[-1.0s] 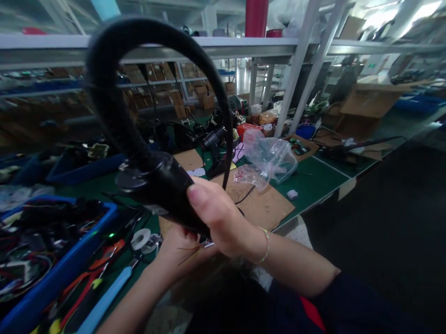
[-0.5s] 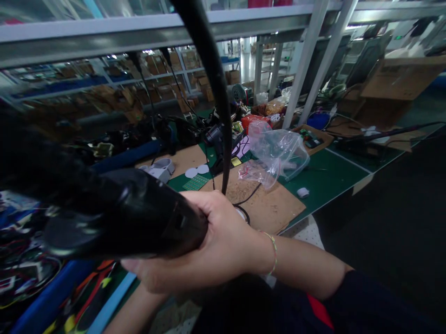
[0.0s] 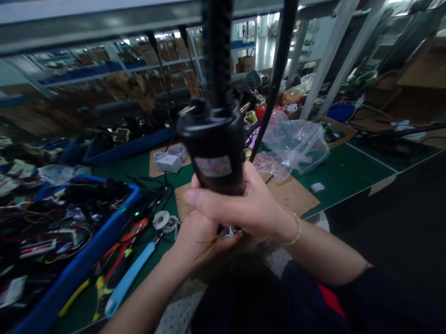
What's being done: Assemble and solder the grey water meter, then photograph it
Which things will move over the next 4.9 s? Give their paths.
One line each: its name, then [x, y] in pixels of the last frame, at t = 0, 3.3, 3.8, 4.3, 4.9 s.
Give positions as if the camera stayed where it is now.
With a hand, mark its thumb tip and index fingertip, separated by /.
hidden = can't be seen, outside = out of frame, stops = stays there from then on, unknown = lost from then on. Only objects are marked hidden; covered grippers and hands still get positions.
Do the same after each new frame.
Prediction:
black corded electric screwdriver: [220, 167] hidden hidden [299, 167] [243, 199]
grey water meter: [229, 231] hidden [238, 220] [229, 224] [225, 217]

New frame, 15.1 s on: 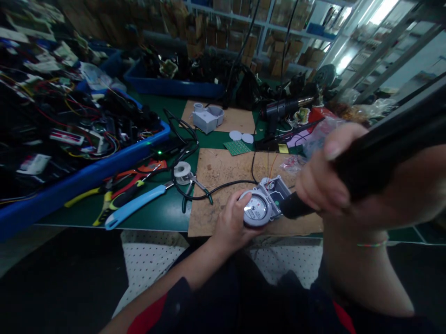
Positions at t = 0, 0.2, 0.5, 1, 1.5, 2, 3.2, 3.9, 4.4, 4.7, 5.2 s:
black corded electric screwdriver: [362, 165] [412, 119] [304, 180] [289, 169] [299, 176] stops
grey water meter: [265, 202] [267, 202] [246, 188] [252, 193] [264, 200] [264, 214] [260, 202] [252, 196] [250, 194] [253, 178] [265, 147]
left hand: [266, 225]/[252, 196] [266, 221]/[247, 193] [231, 182]/[231, 177] [232, 186]/[234, 180] [233, 189]/[237, 183] [228, 198]/[234, 188] [243, 196]/[246, 193] [230, 189]/[236, 198] unknown
right hand: [304, 149]/[294, 164] [297, 144]/[294, 155] [292, 155]/[298, 160] [278, 164]/[283, 160] [284, 259]/[301, 171] [265, 271]/[290, 179] [304, 178]/[261, 178] [276, 177]/[256, 190] [272, 172]/[254, 184] [278, 155]/[257, 171] [288, 132]/[262, 136]

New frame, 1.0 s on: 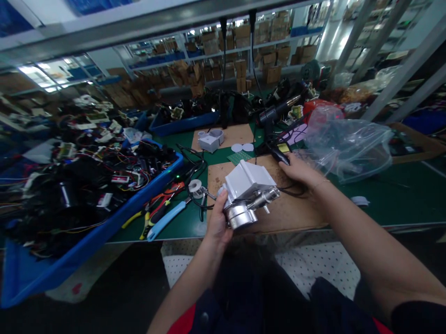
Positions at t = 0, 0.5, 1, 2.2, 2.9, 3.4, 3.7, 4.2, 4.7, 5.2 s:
grey water meter: [247, 191] [252, 194] [252, 204] [258, 199] [253, 196] [252, 195] [249, 180] [254, 152] [250, 160] [234, 157]
left hand: [227, 188]/[232, 184] [228, 190]/[234, 186] [224, 198]/[233, 191] [237, 195]/[245, 194] [230, 192]/[241, 201] unknown
right hand: [277, 163]/[282, 158] [268, 236]/[273, 163] [253, 247]/[255, 171] [291, 169]/[260, 179] [269, 175]/[256, 190] [265, 170]/[255, 185] [266, 155]/[254, 173] [271, 134]/[251, 143] [264, 135]/[243, 147] [252, 148]/[241, 153]

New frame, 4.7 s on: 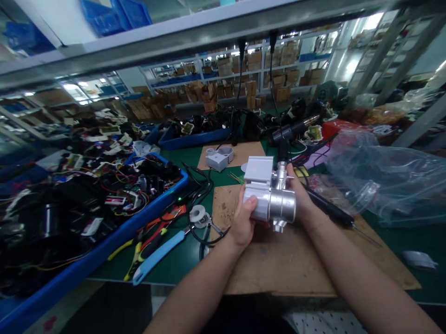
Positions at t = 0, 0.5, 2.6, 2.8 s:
grey water meter: [268, 191] [247, 184] [277, 190] [268, 191]
left hand: [254, 197]/[254, 185] [231, 185]/[245, 185] [264, 206]/[247, 186] [256, 198]/[246, 187]
right hand: [286, 162]/[259, 173] [269, 175]/[255, 178] unknown

